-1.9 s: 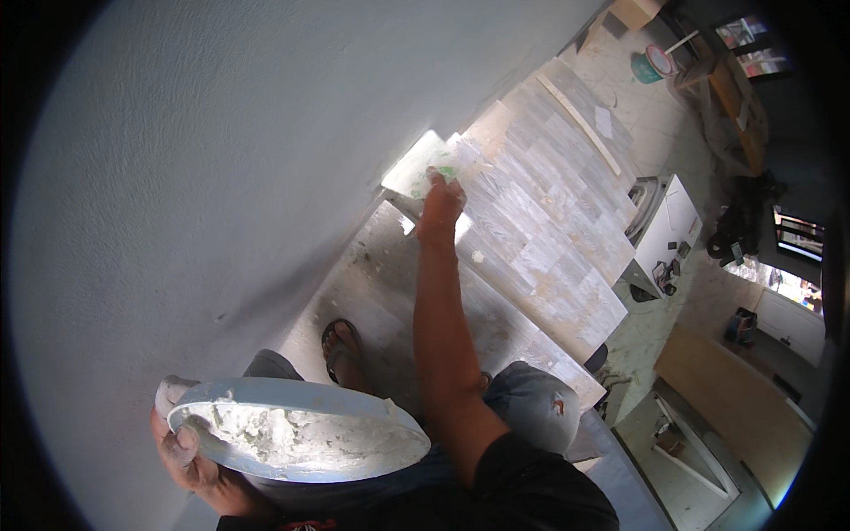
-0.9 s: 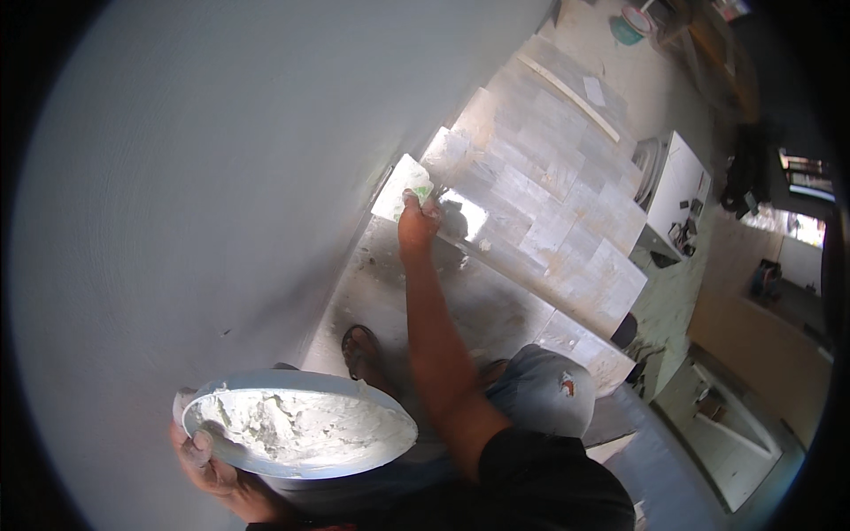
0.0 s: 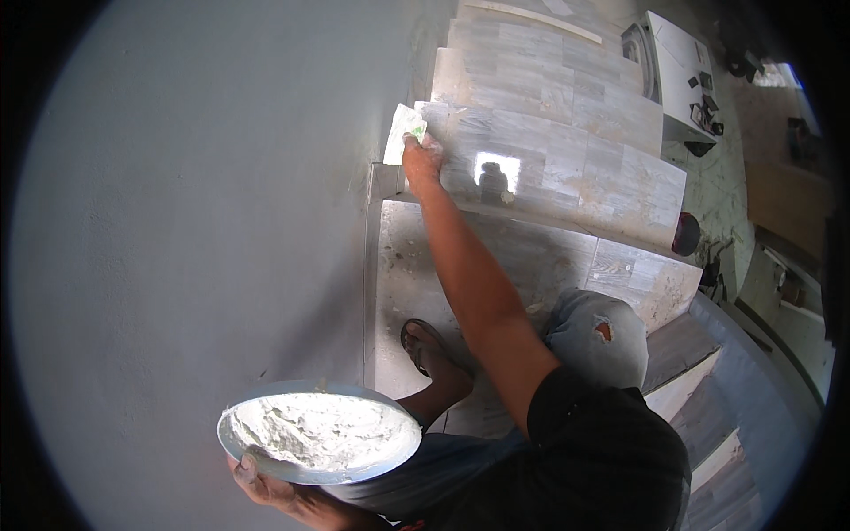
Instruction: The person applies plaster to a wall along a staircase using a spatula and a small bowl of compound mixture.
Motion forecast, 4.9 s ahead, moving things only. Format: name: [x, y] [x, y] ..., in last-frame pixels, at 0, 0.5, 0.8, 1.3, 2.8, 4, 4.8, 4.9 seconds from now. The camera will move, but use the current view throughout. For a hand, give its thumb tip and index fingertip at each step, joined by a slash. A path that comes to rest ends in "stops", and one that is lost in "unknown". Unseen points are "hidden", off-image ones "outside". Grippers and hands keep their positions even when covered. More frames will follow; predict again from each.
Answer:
light blue bowl of plaster: [319, 433] [327, 435] [330, 439] [340, 436] [349, 441] stops
plaster-covered green spatula: [405, 134] [391, 171] [379, 168] [403, 170] [391, 189] [399, 177] [398, 169] [400, 159]
left hand: [241, 461]/[234, 420] [247, 465]/[239, 422] [252, 471]/[243, 427] [255, 469]/[251, 431] [268, 475]/[272, 441] [269, 482]/[270, 454] stops
right hand: [410, 134]/[410, 136] [395, 164]/[403, 168] [378, 164]/[387, 168] [406, 173]/[416, 171] [408, 192]/[407, 184] [402, 181]/[410, 180] [403, 173]/[409, 173] [405, 162]/[411, 163]

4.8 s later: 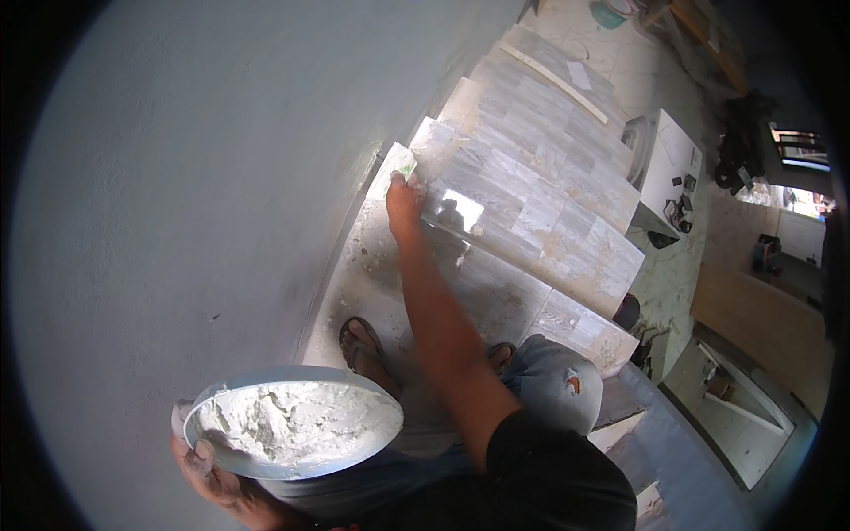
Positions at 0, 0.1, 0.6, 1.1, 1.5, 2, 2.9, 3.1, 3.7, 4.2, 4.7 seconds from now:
light blue bowl of plaster: [294, 422] [297, 422] [291, 425] [286, 429] [288, 425] [286, 424] [282, 418] [273, 420] [256, 404] [256, 406] [257, 411]
plaster-covered green spatula: [394, 169] [399, 161] [417, 137] [404, 128] [409, 124] [407, 127] [399, 173] [378, 205] [357, 199] [353, 189] [354, 199]
left hand: [196, 444]/[199, 409] [196, 442]/[199, 408] [194, 443]/[194, 411] [190, 444]/[193, 415] [190, 441]/[194, 414] [190, 443]/[194, 417] [186, 442]/[187, 402] [183, 439]/[179, 388] [172, 425]/[168, 372] [172, 426]/[169, 376] [172, 432]/[168, 379]
right hand: [398, 174]/[403, 177] [403, 165]/[407, 169] [420, 142]/[421, 141] [412, 129]/[411, 134] [419, 126]/[423, 129] [409, 131]/[412, 135] [404, 184]/[403, 190] [389, 206]/[383, 209] [353, 209]/[354, 217] [343, 208]/[347, 209] [350, 214]/[351, 215]

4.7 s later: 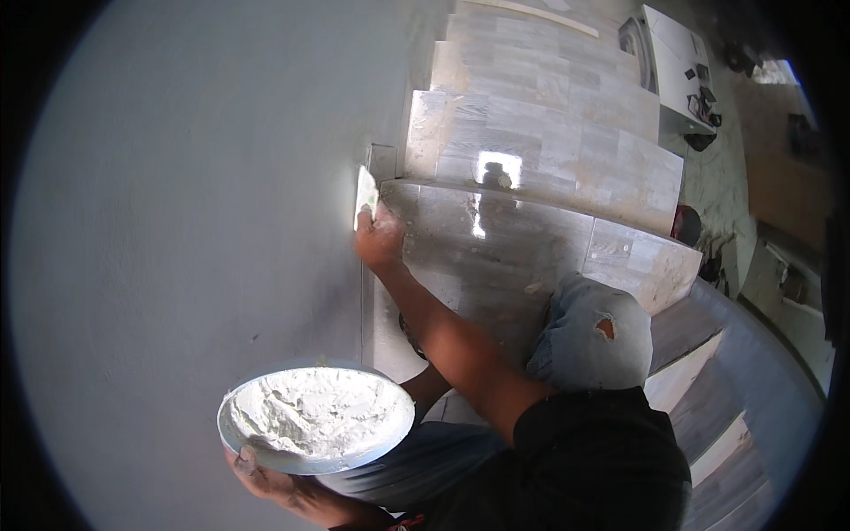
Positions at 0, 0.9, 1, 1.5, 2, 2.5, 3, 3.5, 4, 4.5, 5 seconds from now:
light blue bowl of plaster: [316, 418] [321, 416] [323, 418] [332, 417] [337, 419] [331, 420] [330, 424] [335, 432] [332, 424] [338, 424] [339, 423]
plaster-covered green spatula: [365, 195] [366, 166] [365, 180] [361, 153] [405, 131] [406, 102] [407, 110] [376, 128] [400, 85] [376, 128] [392, 178]
left hand: [240, 453]/[233, 410] [247, 453]/[239, 410] [247, 455]/[239, 411] [255, 455]/[247, 414] [256, 459]/[268, 427] [255, 459]/[274, 436] [259, 463]/[282, 437] [270, 472]/[278, 443] [258, 462]/[274, 438] [266, 466]/[269, 433] [259, 461]/[271, 434]
right hand: [366, 210]/[369, 211] [363, 181]/[370, 182] [367, 194]/[371, 193] [360, 167]/[364, 169] [414, 129]/[423, 136] [411, 94]/[422, 99] [415, 109]/[417, 106] [388, 121]/[391, 119] [407, 94]/[406, 89] [386, 140]/[394, 136] [400, 186]/[409, 187]

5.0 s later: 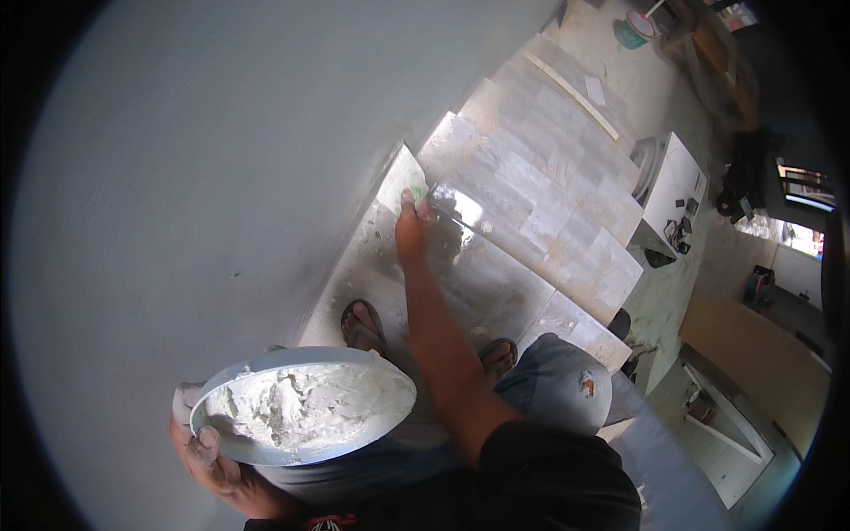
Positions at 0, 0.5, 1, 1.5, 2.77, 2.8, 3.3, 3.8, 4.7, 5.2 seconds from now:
light blue bowl of plaster: [303, 406] [289, 407] [268, 397] [264, 389] [266, 389] [265, 389] [279, 392] [299, 393] [297, 399] [299, 401]
plaster-covered green spatula: [402, 179] [370, 233] [362, 226] [403, 188] [404, 168] [404, 168] [399, 188] [411, 176] [422, 169] [405, 186]
left hand: [198, 430]/[209, 397] [184, 432]/[179, 384] [174, 416]/[167, 359] [172, 407]/[165, 350] [172, 410]/[167, 358] [171, 410]/[166, 358] [185, 415]/[178, 365] [195, 420]/[203, 384] [207, 427]/[221, 396] [208, 429]/[223, 399]
right hand: [409, 190]/[411, 194] [373, 243]/[369, 245] [362, 233]/[359, 239] [411, 193]/[414, 195] [409, 179]/[415, 177] [409, 179]/[415, 178] [408, 192]/[413, 190] [418, 177]/[424, 173] [429, 171]/[435, 166] [412, 186]/[416, 181]

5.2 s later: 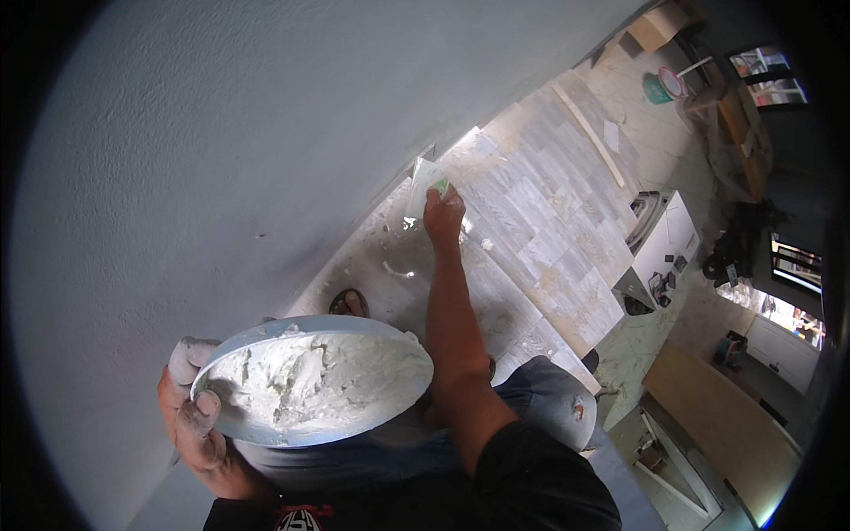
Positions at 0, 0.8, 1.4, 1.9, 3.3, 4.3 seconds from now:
light blue bowl of plaster: [312, 381] [306, 374] [322, 377] [320, 377] outside outside
plaster-covered green spatula: [426, 187] [440, 176] [446, 175] [440, 180] [683, 293] [723, 236]
left hand: [207, 399]/[220, 365] [191, 386]/[192, 334] [209, 391]/[221, 351] [228, 400]/[244, 372] outside/[331, 525] outside
right hand: [434, 189]/[438, 185] [449, 177]/[452, 179] [453, 177]/[451, 178] [450, 180]/[448, 179] [694, 313]/[693, 292] [690, 264]/[684, 239]

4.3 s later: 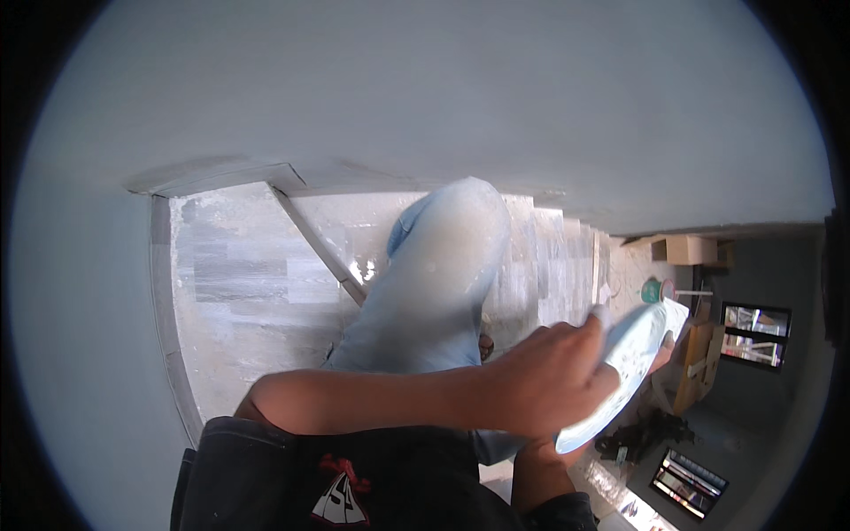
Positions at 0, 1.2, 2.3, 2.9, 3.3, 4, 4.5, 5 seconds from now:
light blue bowl of plaster: [616, 376] [518, 190] [435, 355] hidden hidden [68, 214] [77, 243] [83, 240]
plaster-covered green spatula: [675, 319] [574, 202] [693, 377] [349, 360] [264, 273] [278, 206] [281, 202] [306, 204]
left hand: [594, 386]/[591, 350] [474, 179]/[481, 163] [271, 297]/[333, 252] unknown
right hand: [653, 326]/[652, 317] [579, 231]/[581, 212] [702, 388]/[690, 363] [357, 384]/[362, 366] [261, 286]/[262, 282] [272, 210]/[278, 207] [277, 203]/[279, 205] [298, 204]/[299, 204]

